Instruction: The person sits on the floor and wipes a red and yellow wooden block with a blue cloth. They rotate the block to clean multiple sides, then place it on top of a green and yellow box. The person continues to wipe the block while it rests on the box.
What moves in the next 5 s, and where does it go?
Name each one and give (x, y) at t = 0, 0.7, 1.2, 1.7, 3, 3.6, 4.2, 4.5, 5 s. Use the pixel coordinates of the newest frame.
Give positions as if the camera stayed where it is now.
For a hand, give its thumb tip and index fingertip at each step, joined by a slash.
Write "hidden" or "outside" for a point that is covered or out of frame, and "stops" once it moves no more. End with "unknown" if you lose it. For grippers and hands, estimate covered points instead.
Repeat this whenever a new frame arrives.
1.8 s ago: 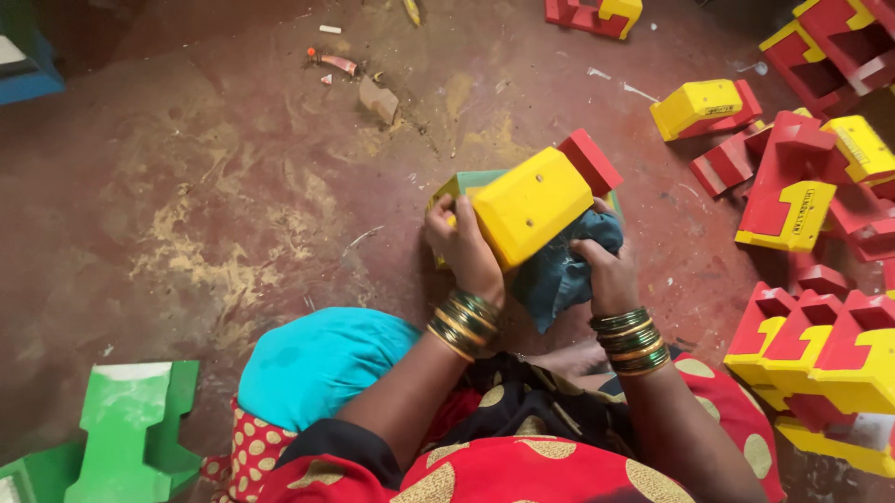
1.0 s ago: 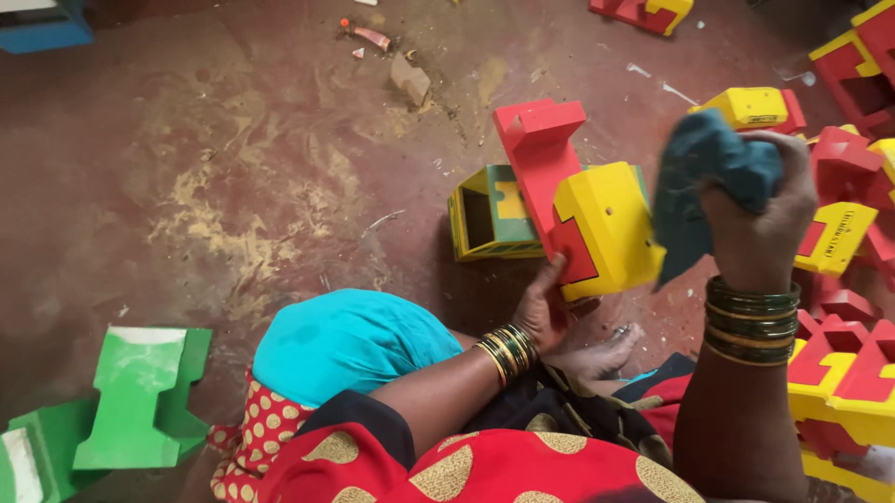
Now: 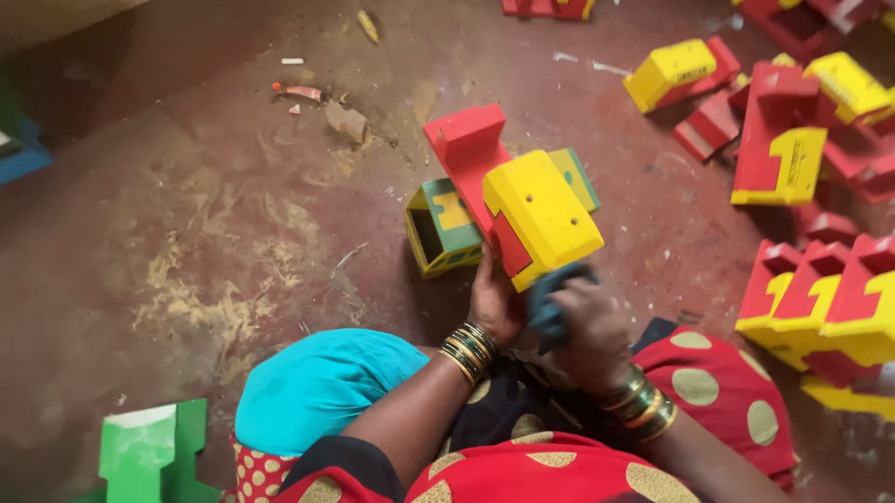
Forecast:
red and yellow wooden block: (520, 203) (512, 203) (491, 207) (520, 195) (499, 275) (520, 235) (487, 271) (484, 288) (459, 283)
blue cloth: (555, 300) (550, 305) (621, 259) (546, 234) (630, 210) (544, 290) (621, 219) (573, 220) (526, 199)
left hand: (482, 243)/(531, 234) (481, 251)/(516, 241) (446, 277)/(464, 267) (561, 267)/(496, 217) (414, 299)/(455, 285) (415, 286)/(442, 259) (455, 320)/(409, 271) (456, 367)/(428, 300) (437, 366)/(408, 301)
right hand: (552, 316)/(560, 289) (561, 312)/(559, 288) (627, 252)/(644, 233) (545, 255)/(549, 223) (618, 244)/(634, 207) (539, 274)/(520, 254) (649, 222)/(633, 207) (592, 218)/(593, 186) (532, 206)/(508, 183)

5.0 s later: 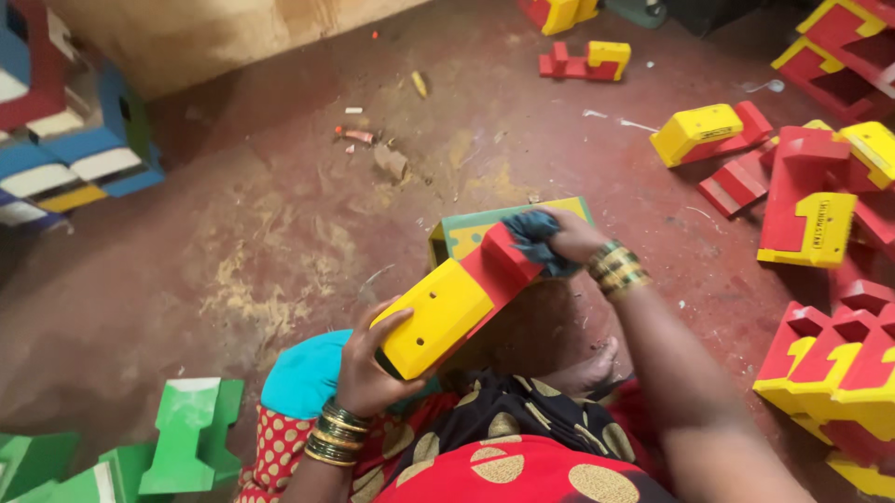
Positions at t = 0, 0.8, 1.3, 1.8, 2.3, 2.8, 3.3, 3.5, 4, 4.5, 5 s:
red and yellow wooden block: (454, 300) (461, 315) (456, 315) (486, 268) (510, 233) (506, 236) (512, 230) stops
blue cloth: (536, 238) (516, 236) (540, 213) (576, 343) (615, 303) (604, 307) (592, 314) (601, 312) (601, 309) (612, 316) (601, 324)
left hand: (429, 372)/(409, 310) (440, 384)/(453, 349) (445, 389)/(437, 333) (467, 331)/(432, 257) (478, 279)/(438, 224) (469, 278)/(427, 226) (462, 271)/(419, 227) (506, 391)/(493, 348) (497, 421)/(485, 421) (543, 407)/(550, 374) (540, 404)/(518, 398)
right hand: (541, 244)/(520, 222) (502, 235)/(481, 225) (571, 207)/(560, 187) (604, 318)/(593, 305) (642, 287)/(637, 281) (629, 292)/(632, 284) (616, 296)/(619, 287) (623, 294)/(629, 287) (625, 293)/(633, 287) (636, 298)/(648, 289) (627, 307)/(636, 297)

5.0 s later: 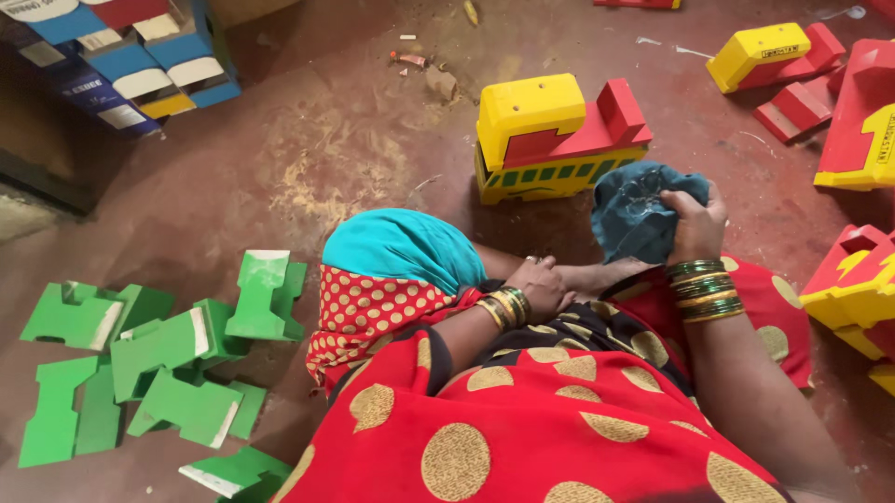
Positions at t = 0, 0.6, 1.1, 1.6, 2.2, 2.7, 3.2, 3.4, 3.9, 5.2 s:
blue cloth: (640, 210) (666, 183) (608, 218) (594, 219) (608, 109) (657, 96) (637, 140) (687, 135) (642, 130) (633, 116)
left hand: (574, 299)/(553, 297) (520, 333)/(512, 329) (545, 267)/(547, 261) (571, 222)/(561, 222) (546, 155)/(535, 83) stops
right hand: (667, 191)/(677, 181) (696, 174)/(686, 166) (642, 194)/(626, 188) (585, 199)/(583, 181) (608, 121)/(608, 94) (649, 87)/(668, 66) (636, 122)/(639, 122) (687, 111)/(688, 109) (638, 109)/(648, 103) (635, 124)/(622, 103)

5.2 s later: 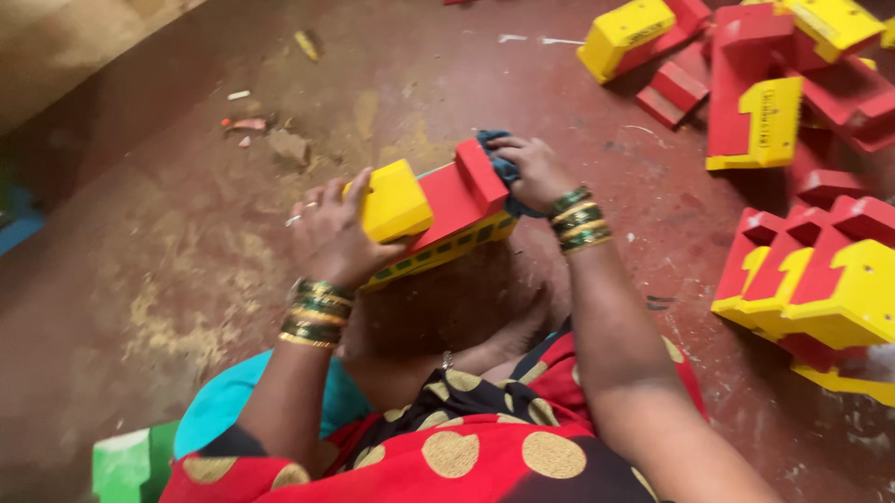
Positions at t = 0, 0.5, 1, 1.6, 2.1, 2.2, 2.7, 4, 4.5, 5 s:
red and yellow wooden block: (420, 200) (418, 197) (421, 196) (417, 196) (400, 219) (404, 216) (421, 198) stops
blue cloth: (501, 165) (484, 234) (504, 248) (463, 191) (508, 288) (510, 303) (404, 206) (441, 247) (419, 279) (446, 282)
left hand: (408, 248)/(366, 171) (414, 242)/(366, 168) (409, 241)/(368, 165) (418, 235)/(372, 166) (387, 242)/(306, 185) (385, 260)/(302, 219) (324, 211)/(352, 183) (335, 219)/(351, 194) (341, 219)/(352, 197) (350, 217)/(356, 194)
right hand: (506, 173)/(485, 153) (490, 238)/(481, 211) (508, 232)/(509, 206) (458, 158)/(448, 131) (510, 276)/(504, 241) (509, 289)/(506, 253) (400, 199)/(382, 158) (439, 255)/(426, 226) (425, 294)/(395, 276) (458, 276)/(443, 251)

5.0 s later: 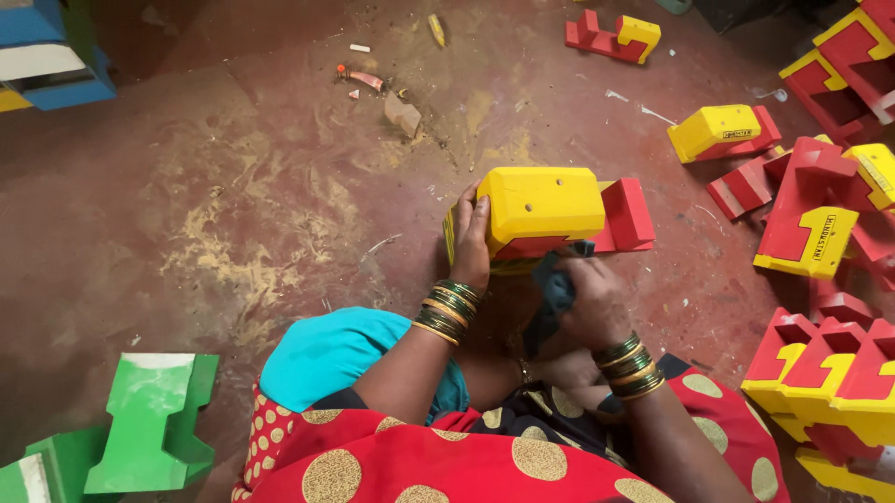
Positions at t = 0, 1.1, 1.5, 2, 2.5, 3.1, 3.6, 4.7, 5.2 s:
blue cloth: (557, 291) (542, 295) (631, 246) (569, 238) (587, 257) (618, 241) (549, 194) (530, 202) (580, 207)
right hand: (568, 288)/(567, 260) (551, 286)/(559, 265) (626, 241)/(662, 224) (568, 253)/(568, 211) (584, 254)/(616, 227) (627, 248)/(662, 222) (528, 207)/(549, 158) (523, 206)/(526, 162) (575, 205)/(587, 168)

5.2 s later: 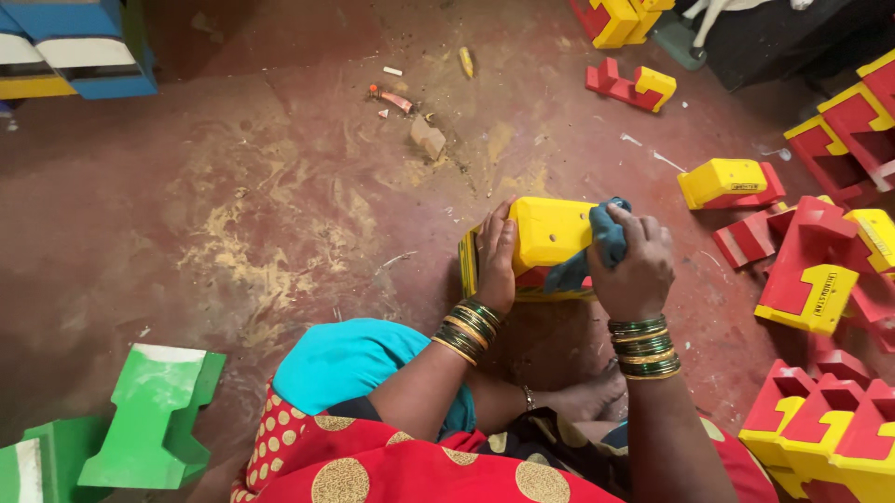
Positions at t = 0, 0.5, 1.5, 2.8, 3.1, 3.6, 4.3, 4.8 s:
blue cloth: (598, 242) (595, 242) (601, 240) (562, 290) (539, 296) (569, 302) (534, 221) (508, 240)
left hand: (507, 224)/(512, 199) (507, 224)/(510, 199) (496, 217)/(515, 200) (498, 213)/(515, 197) (493, 215)/(512, 202) (490, 212)/(510, 200) (476, 209)/(497, 197) (469, 189)/(497, 184)
right hand: (594, 239)/(609, 206) (582, 265)/(598, 214) (594, 250)/(603, 211) (547, 309)/(540, 282) (522, 323)/(514, 294) (562, 316)/(564, 283) (512, 261)/(533, 191) (501, 274)/(485, 240)

